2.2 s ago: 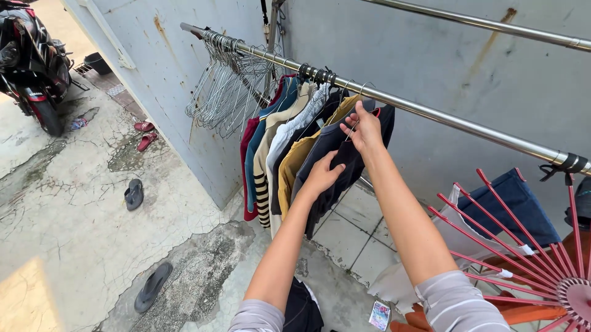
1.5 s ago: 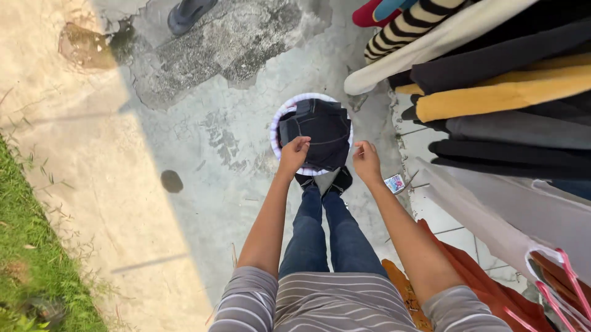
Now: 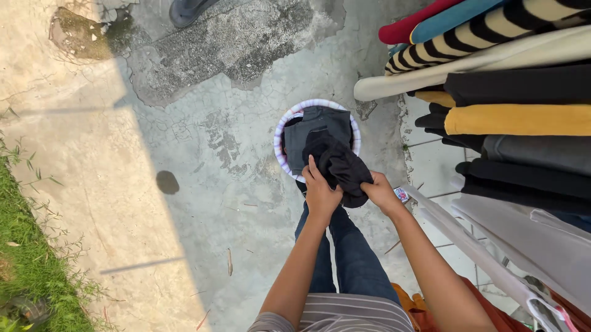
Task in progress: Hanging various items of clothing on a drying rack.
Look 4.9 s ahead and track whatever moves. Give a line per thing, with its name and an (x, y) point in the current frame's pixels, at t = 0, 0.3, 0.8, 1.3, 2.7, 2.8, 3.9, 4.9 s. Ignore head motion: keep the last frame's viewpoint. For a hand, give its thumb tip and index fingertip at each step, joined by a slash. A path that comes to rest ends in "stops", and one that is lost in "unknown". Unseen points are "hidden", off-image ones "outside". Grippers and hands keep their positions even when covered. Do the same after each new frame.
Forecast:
black shorts with white drawstring: (340, 168) (355, 176) (390, 180) (406, 192) (420, 138) (450, 147) (367, 192) (319, 216)
left hand: (338, 185)/(311, 162) (345, 171)/(345, 159) (345, 191)/(331, 171) (363, 254)/(368, 221) (358, 142)/(356, 149) (340, 142)/(350, 139) (393, 193)/(402, 191) (373, 239)/(367, 230)
right hand: (363, 185)/(354, 177) (373, 209)/(377, 178) (427, 214)/(411, 187) (461, 200)/(441, 169) outside outside (365, 159)/(350, 152) (369, 226)/(356, 208)

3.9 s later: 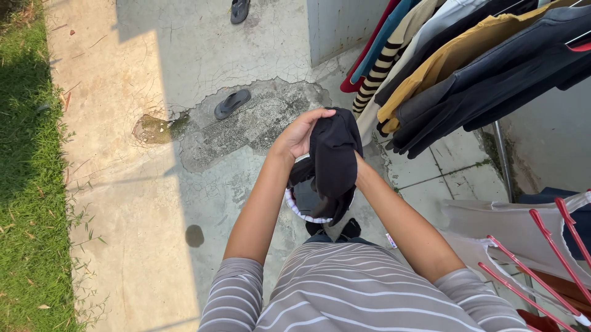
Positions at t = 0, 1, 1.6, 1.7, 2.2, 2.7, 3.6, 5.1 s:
black shorts with white drawstring: (334, 161) (295, 156) (291, 103) (286, 68) (302, 169) (312, 48) (298, 37) (296, 128)
left hand: (329, 112)/(336, 114) (314, 116)/(314, 121) (183, 79)/(183, 71) (176, 79)/(169, 46) (221, 126)/(219, 109) (175, 56)/(181, 31) (184, 54)/(180, 26) (260, 112)/(264, 81)
right hand: (329, 138)/(321, 140) (327, 154)/(318, 144) (372, 58)/(375, 50) (405, 46)/(398, 19) (395, 97)/(399, 85) (445, 17)/outside outside (316, 119)/(328, 130)

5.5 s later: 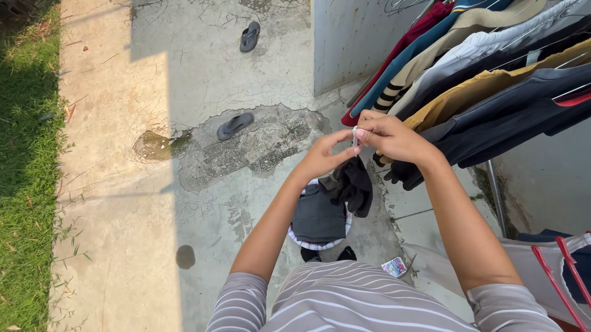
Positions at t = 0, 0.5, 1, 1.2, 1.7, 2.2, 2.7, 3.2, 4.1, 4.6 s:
black shorts with white drawstring: (351, 184) (343, 189) (308, 182) (336, 189) (357, 197) (325, 196) (335, 203) (365, 200) (348, 202) (353, 165)
left hand: (358, 151)/(361, 137) (370, 136)/(372, 132) (363, 145)/(362, 141) (363, 143)/(367, 145) (364, 171)/(369, 178) (344, 162)/(349, 155) (336, 171)/(331, 161) (363, 194)/(377, 193) (365, 178)/(370, 174) (359, 143)/(355, 125)
right hand: (358, 132)/(367, 144) (389, 122)/(403, 140) (405, 96)/(394, 111) (390, 96)/(382, 112) (359, 92)/(380, 97) (392, 119)/(406, 120) (354, 107)/(362, 113) (334, 148)/(339, 148) (348, 127)/(351, 135) (379, 142)/(388, 140)

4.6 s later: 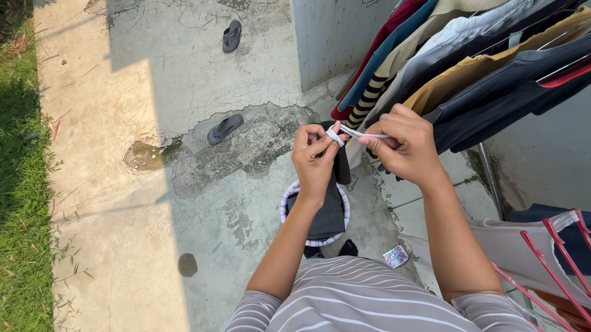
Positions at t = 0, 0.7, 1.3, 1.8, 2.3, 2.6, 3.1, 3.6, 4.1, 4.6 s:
black shorts with white drawstring: (337, 161) (332, 199) (339, 178) (332, 180) (318, 179) (318, 155) (310, 135) (303, 124) (322, 95) (336, 92)
left hand: (342, 137)/(337, 120) (346, 156)/(344, 153) (337, 149)/(337, 148) (337, 140)/(334, 138) (275, 142)/(277, 145) (303, 137)/(299, 122) (254, 138)/(262, 129) (301, 93)/(297, 93) (318, 62)/(313, 62) (333, 57)/(327, 60)
right hand: (361, 136)/(371, 134) (345, 150)/(346, 148) (337, 159)/(337, 152) (336, 161)/(332, 154) (337, 151)/(335, 149) (319, 134)/(305, 121) (352, 107)/(348, 104) outside outside outside

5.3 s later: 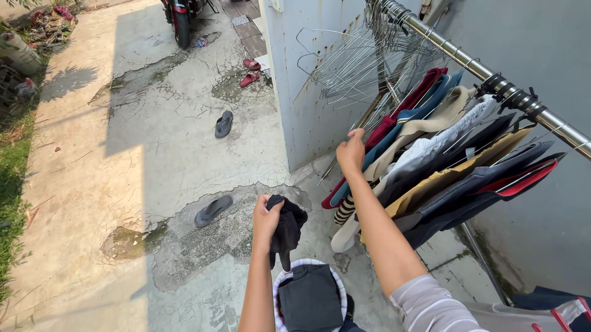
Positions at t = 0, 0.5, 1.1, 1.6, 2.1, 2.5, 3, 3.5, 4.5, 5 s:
black shorts with white drawstring: (286, 231) (278, 248) (270, 229) (250, 239) (271, 257) (300, 250) (310, 264) (320, 262) (336, 293) (418, 314)
wire hanger: (349, 148) (350, 162) (351, 190) (287, 217) (295, 241) (293, 232) (302, 218) (309, 219) (345, 287) (456, 308)
left hand: (281, 200)/(276, 203) (271, 216)/(265, 218) (252, 195)/(249, 197) (213, 191)/(214, 189) (198, 235)/(193, 235) (244, 230)/(239, 227) (278, 258)/(287, 242) (284, 258)/(284, 250) (314, 256)/(317, 251) (417, 230)/(404, 210)
right hand: (346, 143)/(354, 133) (357, 148)/(363, 140) (352, 193)/(341, 181) (302, 221)/(292, 226) (301, 242)/(302, 247) (299, 236)/(301, 243) (300, 215)/(297, 224) (307, 217)/(304, 225) (356, 286)/(351, 291) (449, 301)/(443, 300)

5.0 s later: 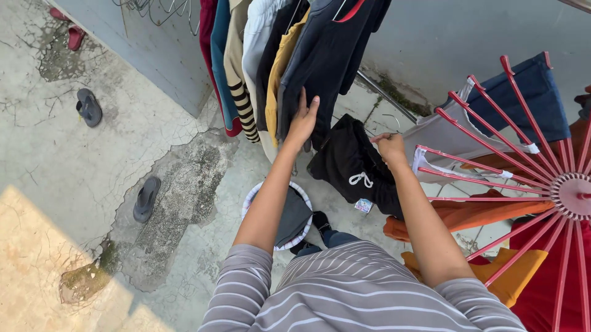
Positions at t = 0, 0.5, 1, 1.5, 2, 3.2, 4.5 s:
black shorts with white drawstring: (356, 166) (355, 109) (341, 70) (280, 153) stops
wire hanger: (379, 143) (369, 74) (348, 6) hidden hidden hidden hidden
dark gray garment: (292, 217) (292, 217) (292, 217) (292, 217) (278, 219) (289, 220) (236, 207)
left hand: (317, 98)/(302, 87) (308, 87)/(306, 85) (305, 52)/(313, 58) (292, 134)/(291, 130) (270, 238)/(272, 239) (259, 237)/(272, 235) (198, 206)/(185, 195)
right hand: (372, 141)/(368, 144) (360, 71)/(369, 54) outside (298, 141)/(292, 132) (295, 214)/(291, 212) (284, 208)/(274, 207) (182, 181)/(188, 185)

